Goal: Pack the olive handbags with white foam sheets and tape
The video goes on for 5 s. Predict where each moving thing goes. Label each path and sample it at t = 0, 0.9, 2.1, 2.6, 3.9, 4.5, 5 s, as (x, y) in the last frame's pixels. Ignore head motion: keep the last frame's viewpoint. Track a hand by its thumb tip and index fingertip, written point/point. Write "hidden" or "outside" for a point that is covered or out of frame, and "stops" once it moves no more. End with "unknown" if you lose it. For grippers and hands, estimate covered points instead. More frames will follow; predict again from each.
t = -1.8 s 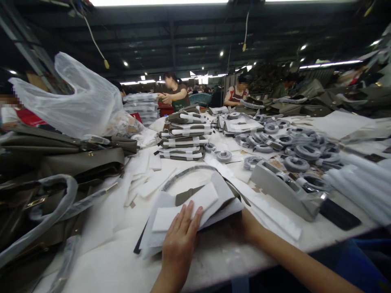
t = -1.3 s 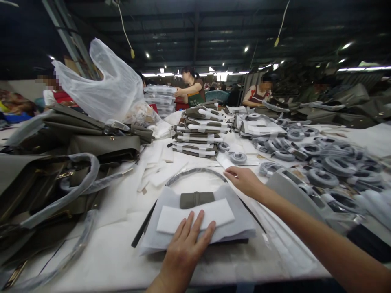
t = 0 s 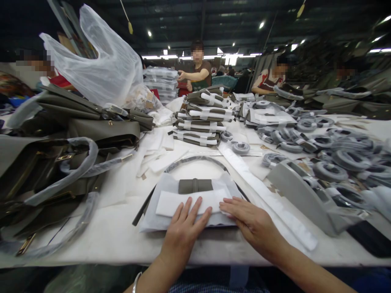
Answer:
thin white foam wrapping strip: (235, 244) (225, 210) (226, 208) (216, 166) (237, 247) (233, 216) (225, 204)
left hand: (199, 221)/(211, 209) (208, 227)/(216, 213) (211, 227)/(222, 213) (210, 227)/(220, 212) (212, 228)/(223, 214) (214, 228)/(224, 215) (221, 229)/(225, 215)
right hand: (233, 213)/(220, 208) (235, 239)/(222, 232) (238, 229)/(225, 225) (216, 142)/(215, 146) (241, 250)/(228, 243) (233, 224)/(225, 212) (237, 223)/(225, 213)

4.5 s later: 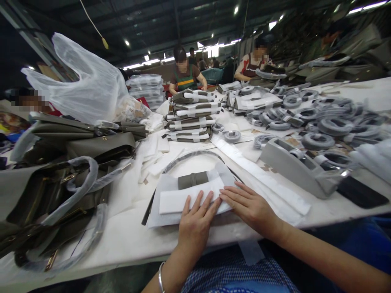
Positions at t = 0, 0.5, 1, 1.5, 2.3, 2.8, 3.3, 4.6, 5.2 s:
thin white foam wrapping strip: (229, 199) (222, 190) (220, 186) (229, 196) (219, 188) (214, 184) (222, 185) (242, 246) (224, 195)
left hand: (213, 213)/(221, 199) (219, 212)/(222, 199) (218, 207)/(221, 196) (219, 208)/(223, 197) (219, 205)/(222, 197) unknown
right hand: (229, 206)/(220, 197) (234, 205)/(222, 198) (235, 202)/(223, 198) (234, 203)/(223, 198) (206, 186)/(203, 173) (206, 182)/(207, 178) (241, 192)/(232, 182) (259, 261)/(243, 258) (220, 181)/(216, 184)

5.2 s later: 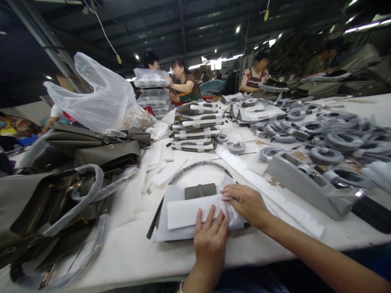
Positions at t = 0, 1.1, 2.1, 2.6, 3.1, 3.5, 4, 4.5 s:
thin white foam wrapping strip: (231, 210) (227, 204) (227, 203) (226, 203) (229, 205) stops
piece of clear tape: hidden hidden (321, 171) (342, 185) (370, 201) (368, 211) (229, 201) (222, 200)
left hand: (225, 224)/(229, 218) (216, 226)/(229, 212) unknown
right hand: (226, 195)/(222, 198) (318, 167)/(318, 171) (320, 168)/(328, 176) unknown

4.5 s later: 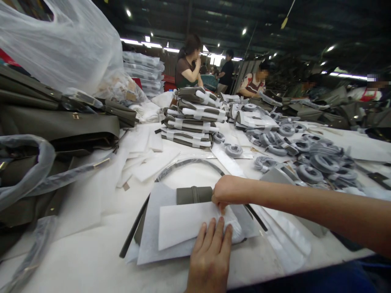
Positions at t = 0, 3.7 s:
left hand: (229, 248)/(232, 227) (173, 252)/(189, 236)
right hand: (221, 208)/(223, 206) (229, 221)/(219, 216)

